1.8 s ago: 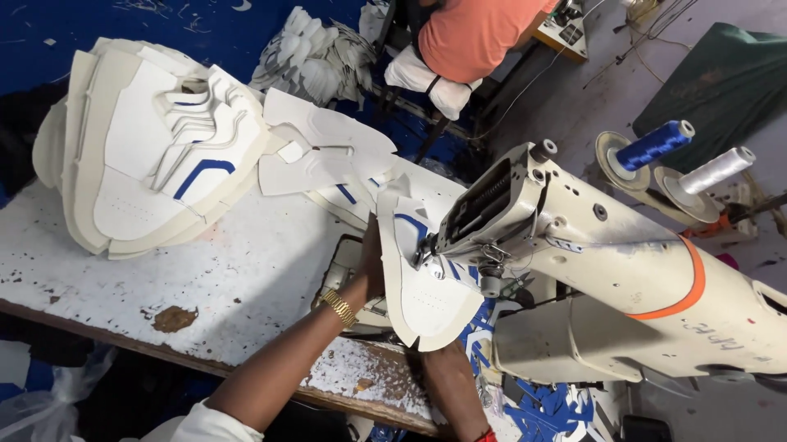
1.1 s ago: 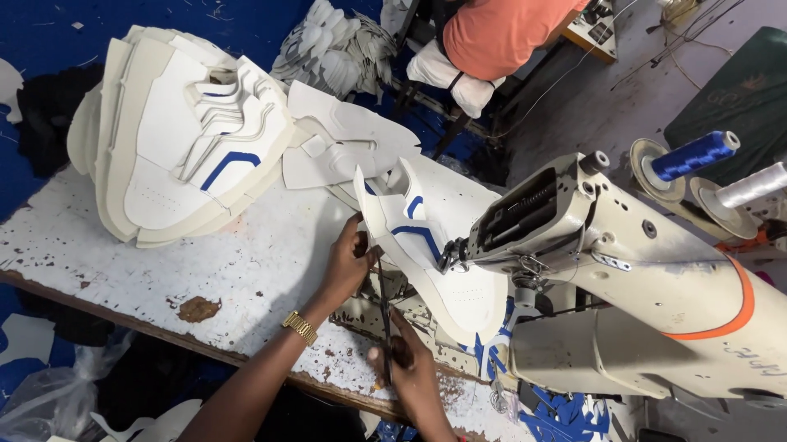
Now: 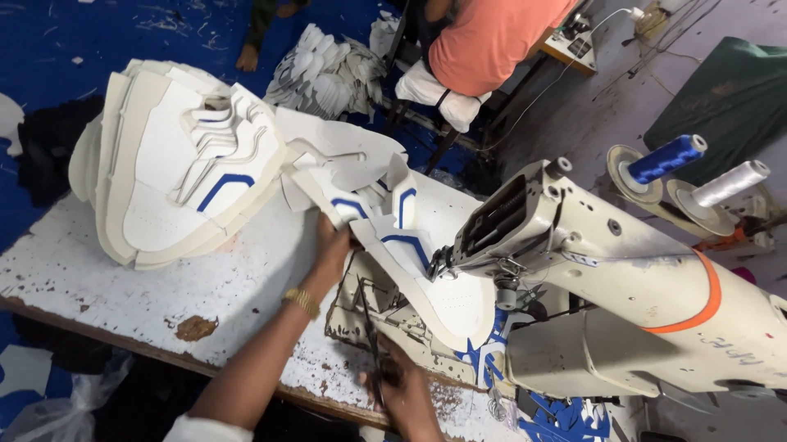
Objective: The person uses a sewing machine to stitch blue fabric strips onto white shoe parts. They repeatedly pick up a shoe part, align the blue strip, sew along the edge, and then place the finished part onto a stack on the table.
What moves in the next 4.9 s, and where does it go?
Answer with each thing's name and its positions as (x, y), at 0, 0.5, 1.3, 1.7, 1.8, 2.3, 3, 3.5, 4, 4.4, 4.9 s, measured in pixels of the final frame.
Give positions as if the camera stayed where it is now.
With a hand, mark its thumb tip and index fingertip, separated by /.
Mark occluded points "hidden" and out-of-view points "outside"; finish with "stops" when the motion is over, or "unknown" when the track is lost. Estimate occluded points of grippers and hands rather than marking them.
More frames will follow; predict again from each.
black-handled metal scissors: (374, 346) (401, 365) (468, 359) stops
white shoe upper with blue trim: (342, 203) (381, 164) hidden hidden hidden hidden hidden hidden hidden hidden hidden
white shoe upper with blue trim: (428, 262) (428, 262) (408, 279) (415, 287) (418, 289) (425, 295) (426, 283) (428, 279) (424, 271) (423, 267) (417, 275)
left hand: (357, 218)/(350, 207) (364, 159)/(339, 136) (422, 264)/(418, 262) (413, 282)/(411, 260) (413, 281)/(411, 258) (415, 302)/(410, 271) (419, 275)/(414, 246) (421, 260)/(432, 236) (418, 289)/(405, 246) (417, 276)/(411, 248) (418, 257)/(420, 242)
right hand: (360, 375)/(379, 331) (395, 406)/(412, 369) (439, 316)/(444, 272) (444, 304)/(443, 263) (441, 303)/(440, 261) (430, 330)/(440, 291) (448, 301)/(442, 263) (456, 307)/(452, 264) (455, 323)/(452, 270) (449, 309)/(450, 268) (449, 309)/(452, 270)

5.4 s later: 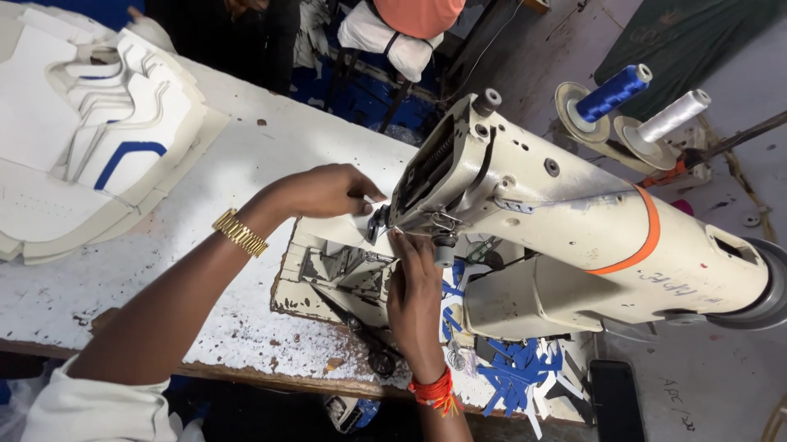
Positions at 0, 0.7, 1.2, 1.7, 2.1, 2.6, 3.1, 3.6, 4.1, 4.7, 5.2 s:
white shoe upper with blue trim: (76, 141) (76, 141) (90, 132) (167, 223) (235, 310) (239, 324) (216, 358) (211, 365) (216, 363) (221, 363) (226, 365)
angled blue fabric strip: hidden hidden hidden hidden hidden (425, 269) (294, 355) (237, 325) (241, 322) (246, 322) (255, 320)
left hand: (370, 213)/(382, 202) (149, 166)/(66, 138) (66, 171)/outside (135, 287)/(121, 271) (181, 341)/(181, 323) (208, 350)/(207, 334) (207, 370)/(212, 342) (221, 365)/(231, 342) (232, 370)/(233, 338) (238, 375)/(233, 345) (243, 377)/(230, 336)
right hand: (399, 272)/(398, 231) (385, 347)/(389, 328) (405, 339)/(411, 317) (452, 297)/(455, 279) (417, 276)/(426, 263) (437, 288)/(439, 284) (314, 342)/(313, 328) (251, 322)/(245, 309) (253, 318)/(249, 306) (288, 306)/(283, 288) (264, 327)/(274, 292)

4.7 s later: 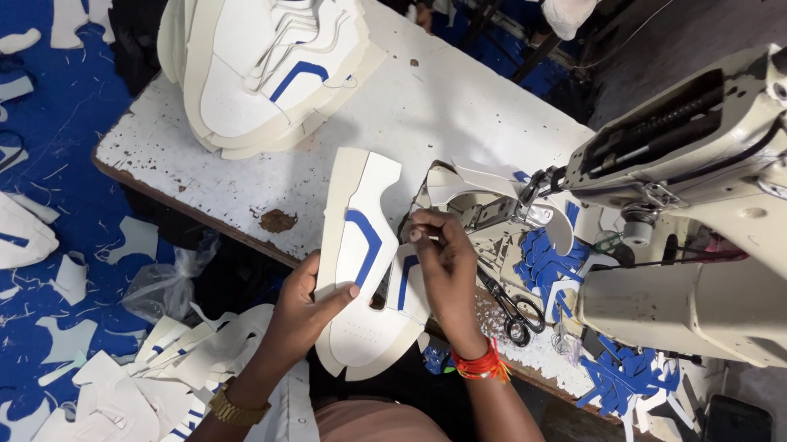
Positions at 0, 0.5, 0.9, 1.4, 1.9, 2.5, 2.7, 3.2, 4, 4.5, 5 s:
white shoe upper with blue trim: (379, 268) (385, 269) (390, 273) (391, 278) (400, 302) (471, 308) (470, 299) (458, 243) (456, 213) (456, 219) (481, 238)
angled blue fabric strip: (371, 243) (381, 244) (387, 246) (392, 249) (423, 280) (502, 300) (504, 294) (498, 237) (497, 215) (498, 210) (514, 209)
left hand: (359, 287)/(355, 260) (364, 290)/(356, 251) (370, 296)/(381, 275) (376, 296)/(386, 278) (390, 316)/(411, 301) (460, 321)/(483, 315) (457, 310)/(480, 305) (460, 237)/(480, 237) (461, 198)/(477, 208) (461, 200)/(481, 206) (477, 219)/(498, 212)
right hand: (412, 239)/(411, 221) (388, 252)/(404, 222) (396, 253)/(384, 232) (395, 254)/(389, 235) (429, 281)/(425, 249) (503, 303)/(509, 269) (512, 298)/(519, 267) (510, 247)/(517, 221) (503, 234)/(525, 202) (507, 228)/(524, 196) (501, 238)/(531, 202)

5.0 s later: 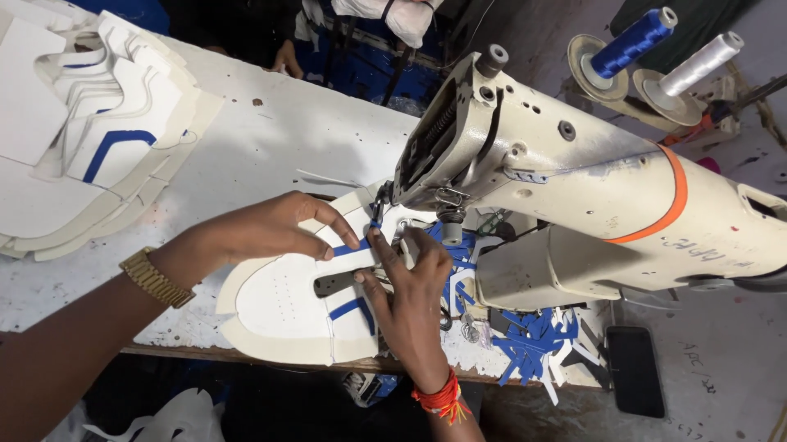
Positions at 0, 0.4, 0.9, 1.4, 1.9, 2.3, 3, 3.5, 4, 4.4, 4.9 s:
black-handled metal scissors: (443, 319) (443, 319) (443, 319) (443, 319) (443, 319) (443, 319) (443, 319) (443, 319) (407, 331) (373, 322) (319, 273)
white shoe upper with blue trim: (332, 180) (332, 180) (332, 180) (332, 180) (332, 180) (332, 180) (332, 180) (332, 180) (332, 180) (277, 168) (260, 175)
white shoe upper with blue trim: (338, 280) (341, 266) (358, 268) (380, 276) (397, 263) (397, 259) (400, 239) (398, 228) (385, 231) stops
angled blue fabric strip: (363, 242) (363, 222) (366, 217) (366, 228) (373, 225) (373, 220) (372, 187) (372, 178) (371, 183) (368, 190) (368, 190)
left hand: (329, 263)/(352, 248) (336, 246)/(356, 231) (351, 253)/(362, 232) (364, 267)/(370, 239) (370, 271)/(374, 240) (374, 264)/(377, 241) (383, 235)/(367, 228) (383, 236)/(370, 214) (331, 187)/(332, 175) (338, 206)/(336, 194) (321, 208)/(318, 198)
right hand: (358, 274)/(375, 232) (359, 272)/(371, 228) (391, 268)/(374, 225) (457, 284)/(456, 255) (427, 301)/(437, 273) (416, 288)/(434, 256) (424, 249)/(438, 223) (441, 252)/(458, 225) (429, 343)/(423, 309) (380, 365)/(380, 325) (346, 317)/(334, 258)

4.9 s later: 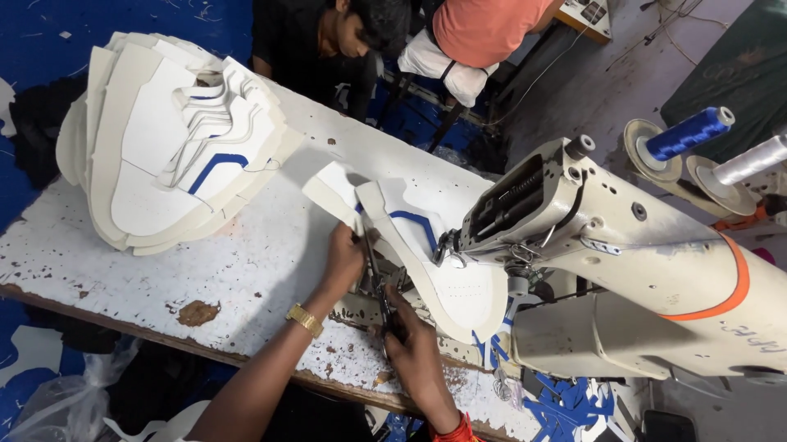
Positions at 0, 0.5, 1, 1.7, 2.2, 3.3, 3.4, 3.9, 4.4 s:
black-handled metal scissors: (381, 292) (395, 343) (406, 339) stops
white shoe upper with blue trim: (339, 196) (393, 123) hidden hidden hidden hidden hidden hidden hidden
white shoe upper with blue trim: (440, 260) (440, 260) (444, 264) (410, 271) (421, 277) (427, 270) (431, 268) (428, 264) (416, 263)
angled blue fabric strip: (423, 223) (423, 223) (405, 244) (375, 277) (407, 295) (424, 280) stops
left hand: (376, 232)/(374, 223) (350, 154)/(320, 118) (430, 240)/(428, 237) (416, 254)/(416, 247) (416, 273)/(414, 243) (419, 266)/(416, 233) (420, 259)/(419, 228) (421, 245)/(432, 221) (414, 289)/(398, 239)
right hand: (391, 339)/(391, 281) (403, 381)/(410, 336) (443, 334)/(453, 293) (448, 299)/(449, 257) (449, 292)/(448, 244) (453, 296)/(444, 259) (451, 293)/(446, 253) (466, 299)/(453, 250) (455, 311)/(450, 263)

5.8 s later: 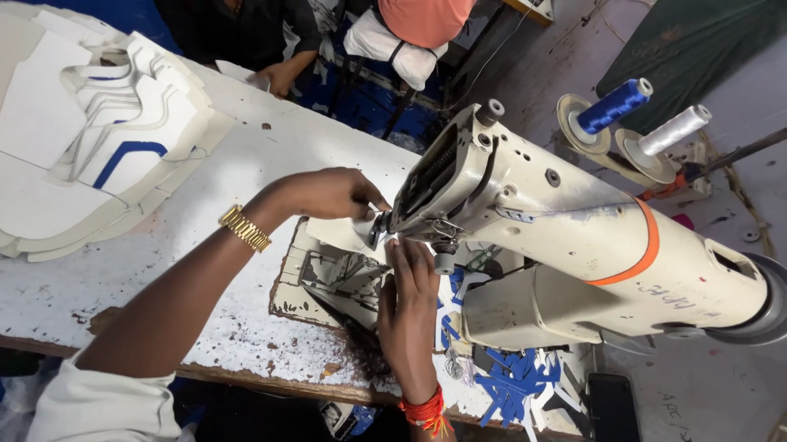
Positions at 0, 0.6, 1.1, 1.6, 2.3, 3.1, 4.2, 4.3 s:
white shoe upper with blue trim: (76, 138) (76, 138) (92, 145) (161, 223) (235, 307) (220, 335) stops
angled blue fabric strip: hidden hidden hidden hidden hidden (284, 333) (225, 312) (227, 311)
left hand: (370, 220)/(386, 212) (221, 174)/(163, 139) (76, 178)/outside unknown
right hand: (388, 286)/(395, 240) (402, 301)/(423, 262) (398, 314)/(417, 282) (428, 309)/(439, 279) (446, 273)/(444, 257) (296, 349)/(291, 328) (233, 331)/(228, 307) (237, 330)/(231, 309)

